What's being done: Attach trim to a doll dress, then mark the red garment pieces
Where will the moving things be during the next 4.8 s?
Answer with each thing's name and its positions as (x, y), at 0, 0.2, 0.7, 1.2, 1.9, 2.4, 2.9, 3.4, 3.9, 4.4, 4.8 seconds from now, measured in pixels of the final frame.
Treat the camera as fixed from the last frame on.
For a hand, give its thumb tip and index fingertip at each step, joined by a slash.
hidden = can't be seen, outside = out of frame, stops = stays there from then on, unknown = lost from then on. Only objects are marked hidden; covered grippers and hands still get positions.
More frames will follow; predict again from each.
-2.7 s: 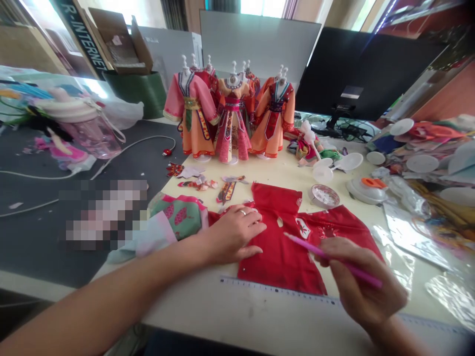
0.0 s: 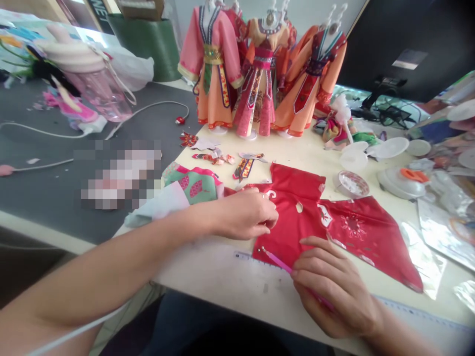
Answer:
pink pen-shaped tool: (298, 280) (298, 278) (306, 285) (317, 288) (298, 277) (312, 286) (320, 294) (316, 292) (316, 292) (326, 301) (356, 292)
left hand: (269, 229)/(263, 233) (262, 233)/(260, 240) (259, 231)/(257, 239) (263, 232)/(260, 238) (261, 232)/(257, 239) (263, 233)/(257, 238) (273, 242)/(269, 245) (276, 247)/(270, 246) (282, 257)/(270, 248) (280, 257)/(271, 247) (282, 261)/(271, 247)
right hand: (303, 281)/(295, 283) (303, 280)/(293, 283) (313, 285)/(302, 288) (322, 289)/(311, 294) (304, 280)/(293, 282) (319, 287)/(305, 291) (324, 294)/(311, 301) (324, 294)/(309, 299) (325, 295)/(308, 298) (327, 299)/(314, 307) (352, 286)/(346, 291)

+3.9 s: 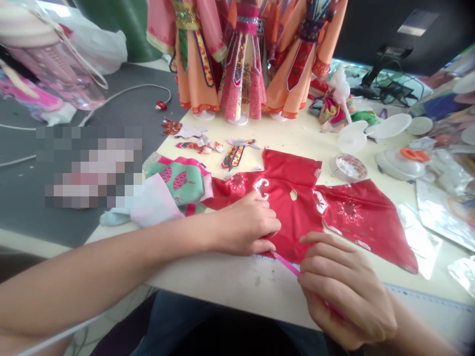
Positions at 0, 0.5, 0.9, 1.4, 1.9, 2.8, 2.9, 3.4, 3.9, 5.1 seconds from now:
pink pen-shaped tool: (309, 285) (319, 294) (352, 284) (346, 274) (347, 264) (302, 142) (299, 143) (290, 145) (310, 141) (339, 242)
left hand: (275, 248)/(262, 239) (273, 247)/(263, 238) (275, 252)/(263, 238) (275, 249)/(263, 238) (275, 249)/(264, 239) (275, 247)/(266, 238) (275, 246)/(265, 238) (274, 246)/(264, 238) (275, 246)/(264, 238) (287, 217)/(283, 216)
right hand: (319, 287)/(301, 292) (320, 291)/(307, 301) (348, 277)/(342, 284) (348, 272)/(340, 277) (347, 261)/(341, 269) (294, 143)/(289, 142) (291, 143)/(286, 142) (288, 145)/(283, 144) (301, 142)/(298, 140) (335, 245)/(336, 243)

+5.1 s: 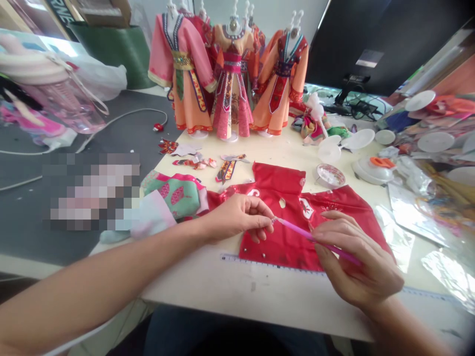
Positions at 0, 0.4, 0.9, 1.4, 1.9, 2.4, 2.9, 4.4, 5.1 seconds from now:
pink pen-shaped tool: (318, 241) (318, 242) (323, 235) (292, 222) (296, 218) (294, 221) (319, 216) (319, 255) (336, 267)
left hand: (275, 223)/(272, 223) (278, 225)/(274, 222) (281, 225)/(272, 225) (293, 241)/(282, 240) (285, 242)/(283, 243) (285, 246)/(284, 245) (281, 225)/(282, 225) (277, 220)/(276, 219) (273, 216)/(274, 218)
right hand: (317, 245)/(314, 242) (317, 247)/(314, 241) (320, 247)/(315, 237) (290, 241)/(284, 237) (294, 236)/(290, 235) (293, 239)/(283, 235) (316, 239)/(308, 223) (323, 260)/(313, 256) (342, 276)/(331, 272)

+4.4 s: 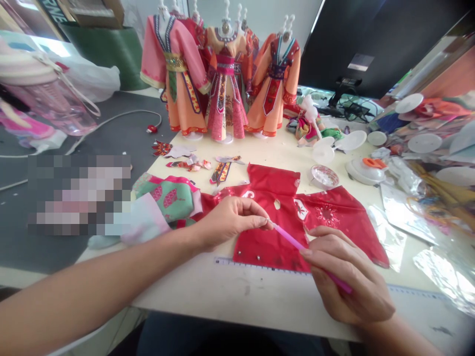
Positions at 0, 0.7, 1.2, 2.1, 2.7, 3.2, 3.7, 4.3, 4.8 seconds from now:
pink pen-shaped tool: (312, 257) (328, 269) (322, 297) (317, 296) (319, 297) (329, 297) (328, 289) (329, 264) (337, 202)
left hand: (270, 222)/(270, 221) (266, 218)/(268, 220) (270, 221)/(269, 225) (274, 236)/(274, 235) (276, 283)/(284, 281) (277, 298)/(283, 290) (276, 292)/(287, 281) (270, 265)/(284, 255) (280, 239)/(278, 232)
right hand: (316, 262)/(305, 258) (335, 278)/(323, 274) (332, 304)/(317, 303) (325, 299)/(312, 300) (324, 302)/(312, 300) (332, 300)/(321, 299) (338, 299)/(327, 298) (340, 292)/(326, 280) (322, 231)/(317, 218)

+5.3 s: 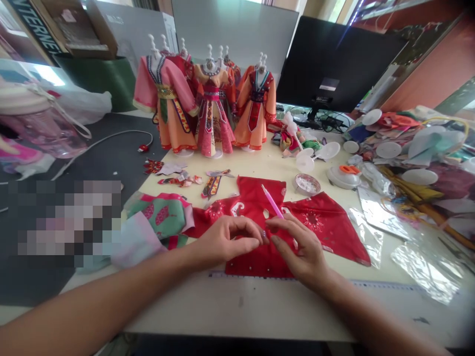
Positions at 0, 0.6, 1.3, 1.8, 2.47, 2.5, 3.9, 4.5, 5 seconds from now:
pink pen-shaped tool: (278, 212) (275, 220) (301, 208) (295, 199) (309, 162) (308, 162) (284, 193) (275, 195) (277, 201)
left hand: (260, 245)/(262, 246) (264, 259)/(264, 263) (263, 253)/(267, 251) (263, 263)/(258, 246) (258, 255)/(258, 234) (258, 254)/(258, 233) (261, 255)/(262, 225) stops
right hand: (275, 235)/(267, 225) (275, 240)/(268, 239) (292, 226)/(289, 228) (290, 213)/(286, 215) (301, 185)/(299, 186) (301, 184)/(299, 186) (282, 207)/(278, 211) (278, 207)/(273, 213) (278, 210)/(274, 215)

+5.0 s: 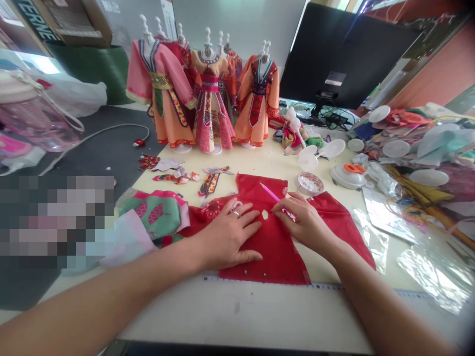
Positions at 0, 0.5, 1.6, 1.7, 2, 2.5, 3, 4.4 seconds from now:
pink pen-shaped tool: (278, 201) (271, 198) (267, 209) (267, 209) (268, 209) (267, 207) stops
left hand: (264, 257)/(263, 223) (263, 256)/(262, 226) (264, 258)/(254, 252) (266, 264)/(256, 256) (267, 268)/(254, 262) (259, 245)/(258, 242) (262, 249)/(262, 232) (260, 252)/(256, 239)
right hand: (279, 211)/(274, 216) (277, 211)/(273, 217) (274, 217)/(271, 222) (275, 216)/(272, 221) (275, 214)/(272, 219) (269, 221)/(264, 227) (268, 215)/(262, 220) (269, 211)/(264, 216)

